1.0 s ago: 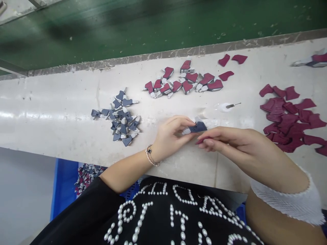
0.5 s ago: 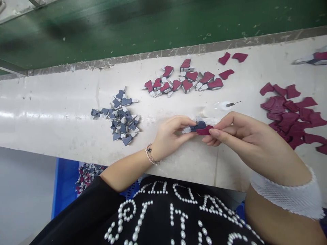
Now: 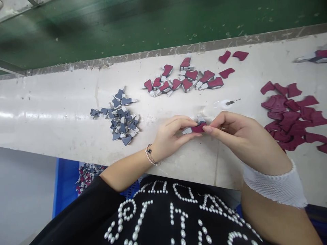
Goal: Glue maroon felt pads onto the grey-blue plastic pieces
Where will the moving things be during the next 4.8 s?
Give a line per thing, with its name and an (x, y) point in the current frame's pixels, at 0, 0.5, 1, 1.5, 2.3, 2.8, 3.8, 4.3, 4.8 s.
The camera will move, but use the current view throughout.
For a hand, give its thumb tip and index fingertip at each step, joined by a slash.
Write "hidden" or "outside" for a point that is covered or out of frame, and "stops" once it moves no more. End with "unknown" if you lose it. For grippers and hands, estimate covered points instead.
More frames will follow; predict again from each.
grey-blue plastic piece: (197, 126) (200, 130) (206, 128) (207, 129) (211, 135) (209, 129) (204, 139) (211, 150) (152, 86)
maroon felt pad: (199, 128) (201, 133) (203, 134) (204, 135) (208, 140) (206, 137) (205, 143) (173, 108) (152, 84)
left hand: (202, 137)/(199, 126) (205, 143)/(203, 132) (202, 143)/(207, 131) (199, 142)/(204, 131) (200, 146)/(207, 135) (196, 141)/(208, 134) (204, 149)/(196, 142) (219, 181)/(196, 157) (152, 84)/(145, 89)
right hand: (202, 126)/(210, 133) (205, 129)/(201, 126) (210, 133)/(200, 125) (207, 140)/(205, 130) (210, 144)/(214, 140) (206, 129)/(206, 133) (208, 143)/(192, 134) (208, 160)/(201, 157) unknown

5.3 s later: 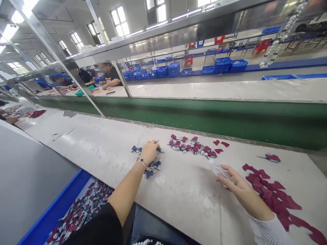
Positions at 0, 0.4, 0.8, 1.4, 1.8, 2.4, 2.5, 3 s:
clear glue bottle: (220, 172) (246, 184) (235, 184) (235, 185) (231, 184) (230, 184) (230, 185) (237, 191)
grey-blue plastic piece: hidden (194, 167) (206, 179) stops
left hand: (161, 150)/(161, 148) (193, 167)/(194, 166) (202, 177)/(207, 178) (204, 183)/(209, 176) stops
right hand: (219, 172)/(216, 167) (236, 183)/(228, 177) (221, 183)/(224, 173) (217, 181)/(225, 180) (213, 180)/(221, 180) (213, 182)/(220, 181) (213, 183)/(221, 182) (218, 188)/(226, 186)

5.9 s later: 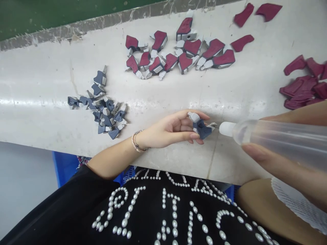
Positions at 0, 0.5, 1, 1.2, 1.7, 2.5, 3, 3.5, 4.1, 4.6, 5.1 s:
clear glue bottle: hidden hidden (289, 110) (256, 100) (227, 99) stops
grey-blue plastic piece: (202, 127) (201, 126) (199, 127) (197, 129) (197, 131) (196, 132) (197, 126) stops
maroon felt pad: hidden hidden hidden hidden hidden hidden (248, 145) (206, 143) (201, 134) (198, 129) (199, 131)
left hand: (201, 137)/(210, 120) (200, 134)/(208, 119) (198, 138)/(201, 123) (197, 140)/(199, 124) (199, 148)/(193, 129) (198, 147)/(194, 129) (199, 140)/(197, 123) (196, 140)/(200, 126) (200, 143)/(199, 128) stops

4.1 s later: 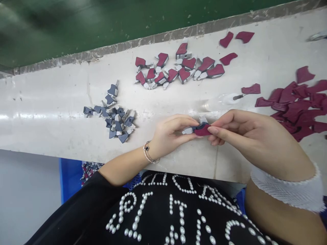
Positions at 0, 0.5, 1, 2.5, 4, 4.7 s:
grey-blue plastic piece: (198, 127) (199, 125) (199, 126) (202, 127) (206, 128) (206, 140)
maroon felt pad: (203, 131) (200, 128) (201, 129) (202, 132) (204, 132) (205, 145)
left hand: (204, 139)/(201, 126) (204, 139)/(201, 126) (204, 139)/(202, 127) (200, 139)/(203, 127) (201, 143)/(200, 127) (206, 153)/(200, 147)
right hand: (207, 128)/(212, 132) (206, 129)/(210, 130) (204, 123)/(211, 131) (206, 126)/(203, 123) (204, 132)/(202, 130) (206, 145)/(191, 138)

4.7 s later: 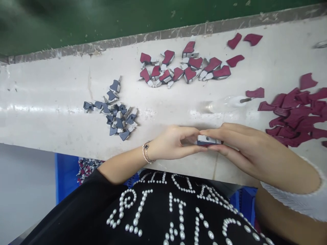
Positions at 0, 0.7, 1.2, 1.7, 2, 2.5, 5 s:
grey-blue plastic piece: (208, 140) (203, 136) (159, 76) (149, 77) (150, 82) (151, 93) (151, 93)
maroon felt pad: (207, 145) (202, 140) (158, 69) (147, 75) (148, 80) (150, 91) (150, 91)
grey-blue plastic piece: (116, 86) (116, 86) (116, 86) (116, 86) (115, 83) (113, 84) (207, 135)
left hand: (209, 153)/(202, 147) (218, 161)/(196, 152) (173, 60)/(158, 73) (158, 71)/(146, 65) (128, 79)/(118, 74) (119, 80)/(116, 78) (210, 143)/(208, 132)

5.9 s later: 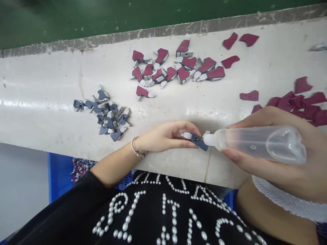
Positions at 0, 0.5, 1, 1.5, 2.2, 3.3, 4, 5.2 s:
clear glue bottle: (258, 143) (256, 141) (257, 142) (258, 148) (272, 153) (273, 155) (269, 146) (262, 146)
right hand: (218, 143)/(239, 142) (218, 139)/(238, 139) (219, 142)/(241, 143) (219, 149)/(238, 147) (231, 154)/(243, 150) (235, 160)/(246, 152) (235, 149)/(242, 143) (225, 152)/(237, 143)

